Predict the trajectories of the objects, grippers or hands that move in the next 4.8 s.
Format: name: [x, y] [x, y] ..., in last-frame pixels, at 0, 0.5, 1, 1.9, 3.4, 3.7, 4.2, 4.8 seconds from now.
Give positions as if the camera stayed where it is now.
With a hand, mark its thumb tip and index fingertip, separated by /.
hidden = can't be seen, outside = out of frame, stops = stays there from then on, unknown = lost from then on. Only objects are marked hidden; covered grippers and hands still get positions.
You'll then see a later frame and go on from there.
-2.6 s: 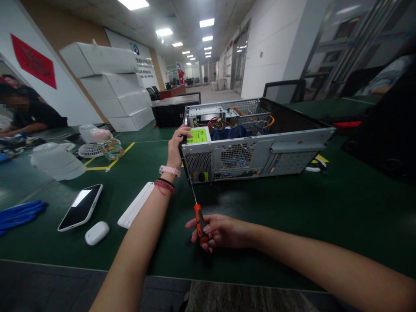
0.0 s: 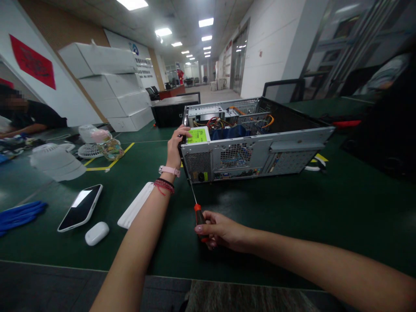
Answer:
right hand: [196, 231]/[201, 222] [196, 230]/[200, 224] [196, 232]/[200, 225] [200, 222]/[192, 223] [199, 229]/[197, 221] [200, 227]/[198, 224] [199, 227]/[194, 220] [200, 228]/[195, 220]

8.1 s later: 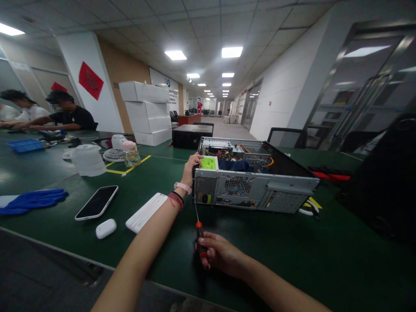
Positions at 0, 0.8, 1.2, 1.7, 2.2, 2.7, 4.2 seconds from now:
left hand: [195, 162]/[199, 167] [195, 162]/[204, 162] [195, 162]/[204, 162] [195, 162]/[204, 162] [194, 162]/[203, 163] [195, 162]/[203, 163] [210, 161]/[214, 160]

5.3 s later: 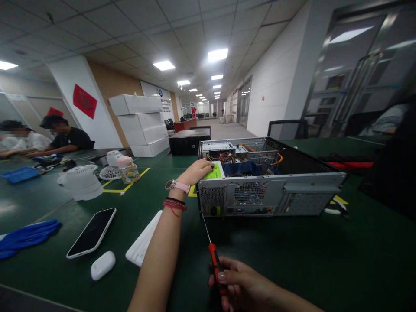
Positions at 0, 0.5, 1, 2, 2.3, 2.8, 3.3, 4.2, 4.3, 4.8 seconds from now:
orange and black screwdriver: [213, 252] [212, 254] [210, 253] [211, 255] [212, 255] [215, 254] [214, 253] [216, 254] [216, 260] [229, 263]
right hand: [218, 277]/[213, 267] [217, 274]/[213, 270] [217, 273]/[208, 266] [217, 278]/[208, 266] [217, 279]/[209, 269] [217, 278]/[217, 267] [219, 269]/[209, 265] [218, 278]/[216, 269] [221, 289]/[217, 277] [233, 290]/[222, 279]

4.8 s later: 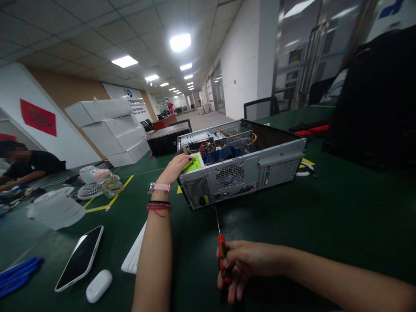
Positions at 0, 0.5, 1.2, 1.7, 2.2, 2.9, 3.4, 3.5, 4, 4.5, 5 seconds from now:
right hand: [228, 266]/[218, 259] [225, 260]/[218, 255] [226, 259]/[219, 260] [225, 259]/[220, 259] [226, 260]/[220, 259] [225, 259]/[220, 257] [222, 257]/[218, 248] [219, 259]/[218, 248] [216, 250]/[222, 244] [216, 250]/[217, 247] [215, 246]/[218, 246]

